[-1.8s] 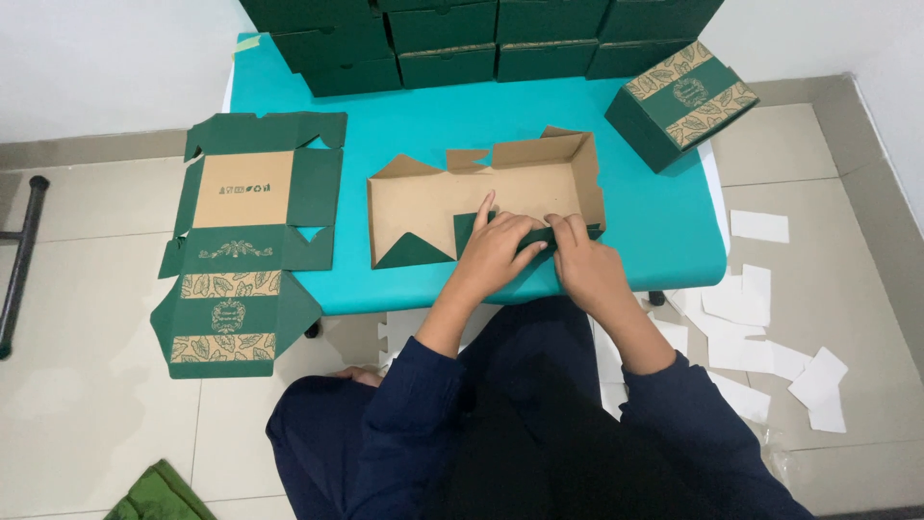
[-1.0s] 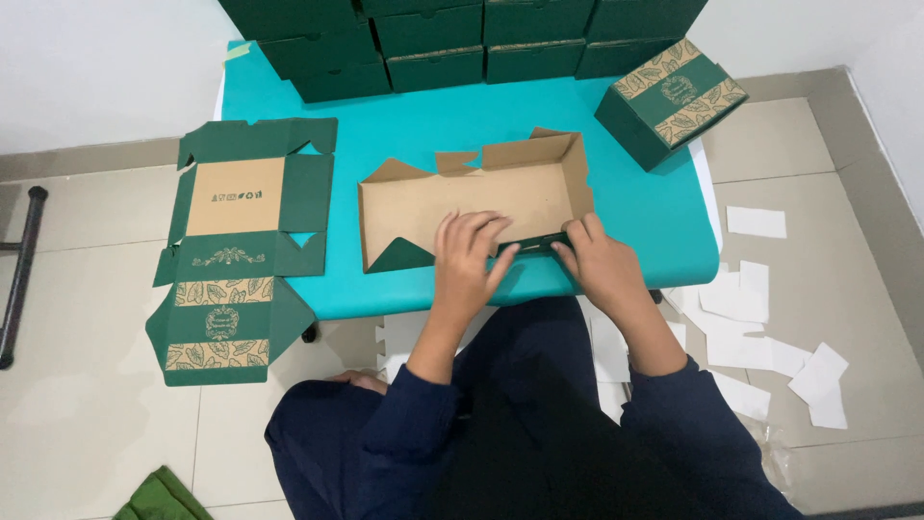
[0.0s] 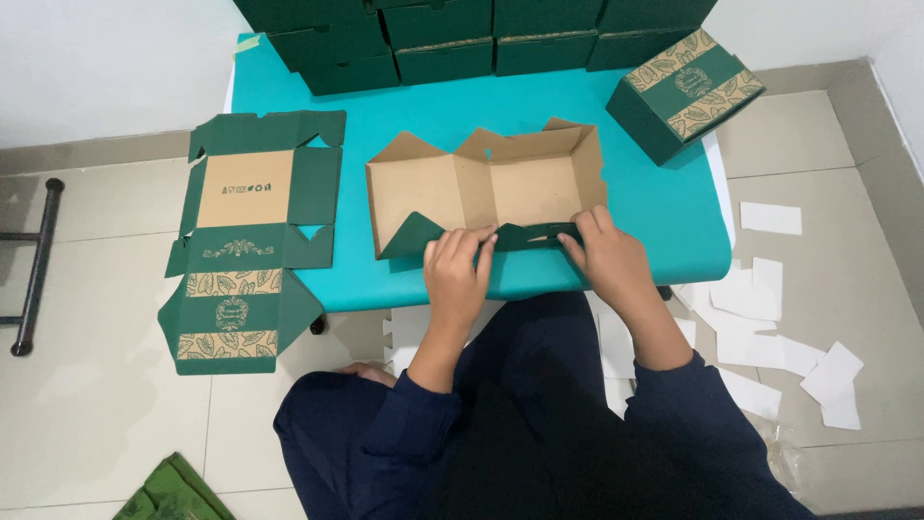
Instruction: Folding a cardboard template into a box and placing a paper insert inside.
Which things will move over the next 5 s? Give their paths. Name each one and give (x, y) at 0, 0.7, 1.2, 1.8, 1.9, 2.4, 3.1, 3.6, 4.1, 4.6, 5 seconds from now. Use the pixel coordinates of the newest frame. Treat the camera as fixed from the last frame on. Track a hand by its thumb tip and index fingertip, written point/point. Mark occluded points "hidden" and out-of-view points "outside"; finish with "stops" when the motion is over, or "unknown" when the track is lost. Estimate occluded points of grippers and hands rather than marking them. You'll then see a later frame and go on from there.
green cardboard box with leaf pattern: (488, 194) (493, 189) (503, 184) (501, 179) (495, 184) (500, 184) (500, 175) (505, 169) stops
left hand: (494, 234)/(494, 235) (519, 221)/(526, 220) (543, 216)/(552, 209) (468, 223)/(472, 223) (433, 207)/(446, 193) (452, 273)/(441, 211) (449, 240)/(443, 237) (476, 242)/(471, 237) (479, 245)/(467, 239) (455, 239)/(443, 240) (453, 238)/(452, 240)
right hand: (567, 238)/(580, 224) (566, 237)/(579, 227) (568, 237)/(578, 226) (590, 219)/(594, 209) (551, 250)/(554, 239) (517, 236)/(506, 202) (540, 222)/(534, 216) (500, 227)/(500, 216) (497, 228)/(483, 222) (489, 241)/(484, 224) (489, 242)/(483, 226)

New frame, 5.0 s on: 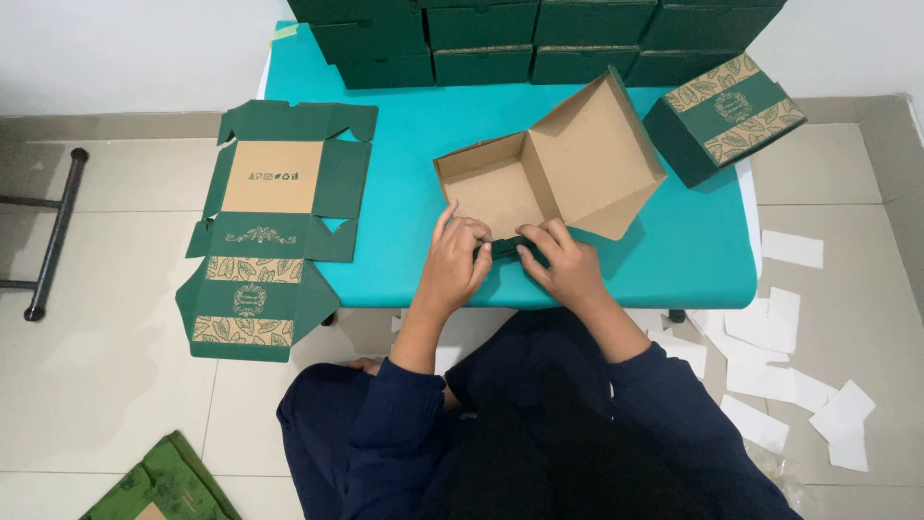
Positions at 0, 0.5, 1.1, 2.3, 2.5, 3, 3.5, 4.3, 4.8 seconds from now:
green cardboard box with leaf pattern: (543, 170) (543, 169) (534, 183) (534, 187) (534, 187) (534, 185) (534, 215) (544, 223) (542, 225)
left hand: (488, 240)/(486, 242) (504, 240)/(499, 239) (481, 216)/(463, 169) (487, 216)/(471, 179) (486, 217)/(472, 180) (484, 216)/(470, 179) (485, 219)/(471, 180) (595, 285)/(593, 240) (587, 290)/(583, 244)
right hand: (521, 247)/(518, 230) (533, 241)/(513, 226) (573, 208)/(568, 222) (618, 141)/(615, 145) (608, 183)/(609, 153) (617, 118)/(605, 111) (603, 204)/(602, 189) (616, 211)/(591, 180) (611, 224)/(587, 186)

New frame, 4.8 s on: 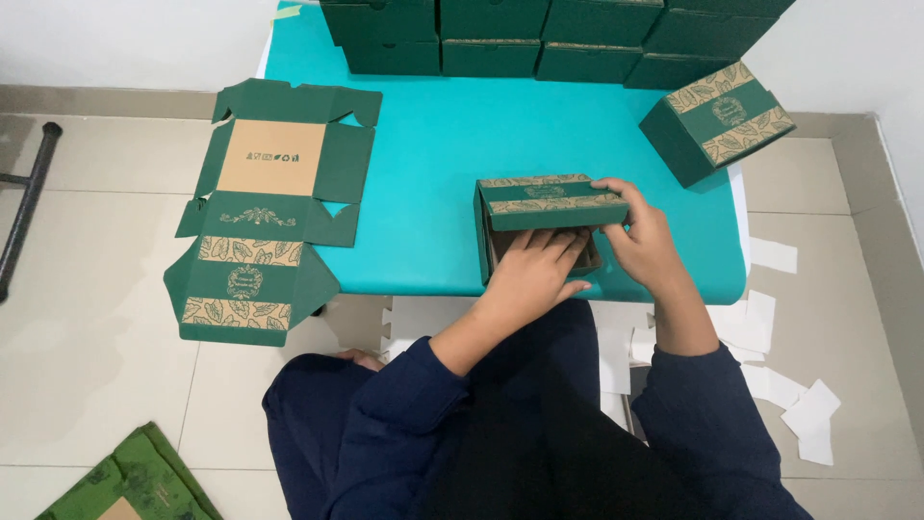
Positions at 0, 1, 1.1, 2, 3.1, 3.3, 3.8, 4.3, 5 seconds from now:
left hand: (587, 283)/(585, 237) (490, 226)/(490, 176) (487, 227)/(491, 177) (486, 238)/(494, 188) (479, 240)/(473, 170) (488, 234)/(470, 166) (474, 202)/(483, 173) (479, 221)/(473, 182) (494, 252)/(475, 235)
right hand: (615, 218)/(593, 179) (612, 223)/(591, 185) (610, 223)/(591, 186) (614, 230)/(589, 185) (609, 236)/(585, 198) (607, 232)/(587, 199) (610, 234)/(584, 198) (617, 233)/(587, 197) (622, 248)/(586, 196)

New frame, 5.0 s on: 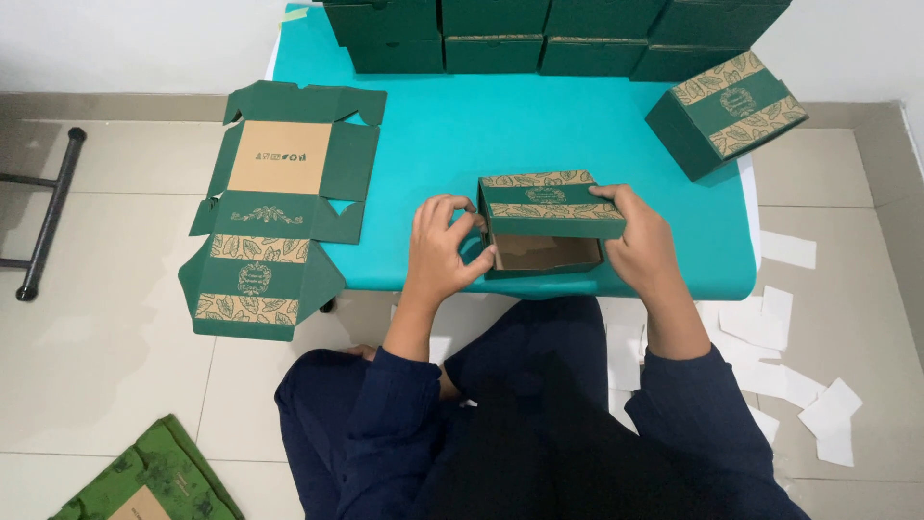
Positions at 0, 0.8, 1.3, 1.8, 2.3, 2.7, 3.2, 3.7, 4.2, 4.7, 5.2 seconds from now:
green cardboard box with leaf pattern: (547, 218) (546, 216) (543, 223) (551, 220) (550, 215) (592, 186) (761, 85) (756, 77) (734, 65) (720, 62) (720, 62)
green cardboard box with leaf pattern: (726, 114) (726, 114) (726, 114) (726, 114) (726, 114) (726, 114) (726, 114) (712, 132) (708, 130) (687, 132) (687, 132)
left hand: (499, 249)/(480, 232) (480, 239)/(478, 206) (479, 264)/(488, 223) (500, 270)/(503, 260) (499, 276)/(504, 268) (501, 282)/(481, 246) (503, 278)/(497, 259) (507, 276)/(501, 261) (509, 276)/(505, 266) (396, 259)/(389, 238) (301, 321)/(264, 277)
right hand: (628, 244)/(592, 191) (619, 230)/(589, 192) (612, 253)/(598, 208) (607, 257)/(601, 249) (589, 263)/(597, 258) (641, 237)/(658, 228) (841, 113)/(857, 95) (732, 156)/(842, 100) (708, 145)/(807, 116) (576, 218)/(620, 165) (559, 223)/(590, 172)

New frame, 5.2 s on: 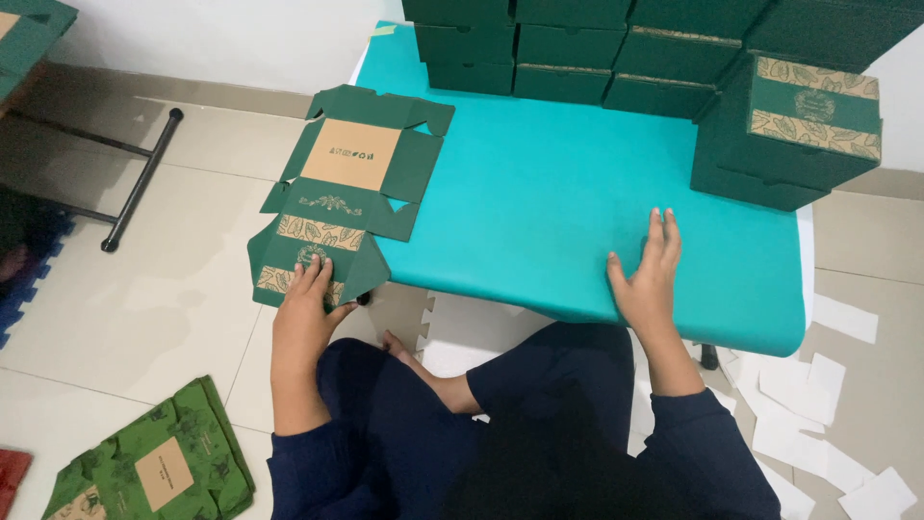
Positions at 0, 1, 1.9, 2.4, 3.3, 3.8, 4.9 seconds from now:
flat green and brown cardboard box template: (339, 189) (420, 231) (588, 228) (594, 216) (585, 218) (585, 217) (581, 258)
left hand: (355, 308)/(329, 262) (380, 313)/(393, 300) (528, 354)/(537, 279) (516, 316)/(532, 292) (554, 334)/(558, 272) (556, 333)/(560, 272) (554, 356)/(544, 283)
right hand: (614, 255)/(655, 209) (512, 270)/(488, 222) (649, 234)/(672, 220) (623, 295)/(637, 252) (568, 301)/(584, 258) (564, 315)/(580, 266) (590, 349)/(570, 327)

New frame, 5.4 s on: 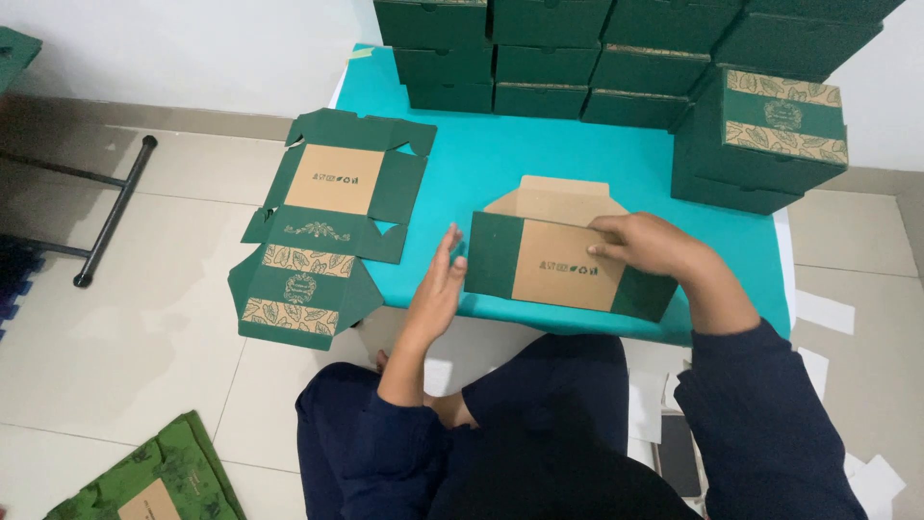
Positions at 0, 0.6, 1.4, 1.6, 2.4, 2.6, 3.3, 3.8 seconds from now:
flat green and brown cardboard box template: (566, 257) (563, 250) (567, 251) (566, 251) (586, 264) (578, 251) stops
left hand: (458, 254)/(454, 228) (546, 345)/(540, 278) (533, 347)/(514, 280) (494, 284)/(446, 239) (510, 296)/(482, 245) (508, 265)/(490, 217) (537, 369)/(548, 296) (538, 367)/(550, 295)
right hand: (600, 247)/(593, 236) (566, 310)/(577, 266) (541, 331)/(553, 283) (595, 323)/(625, 275) (641, 318)/(684, 284) (600, 322)/(617, 286) (547, 331)/(554, 293) (612, 333)/(615, 307)

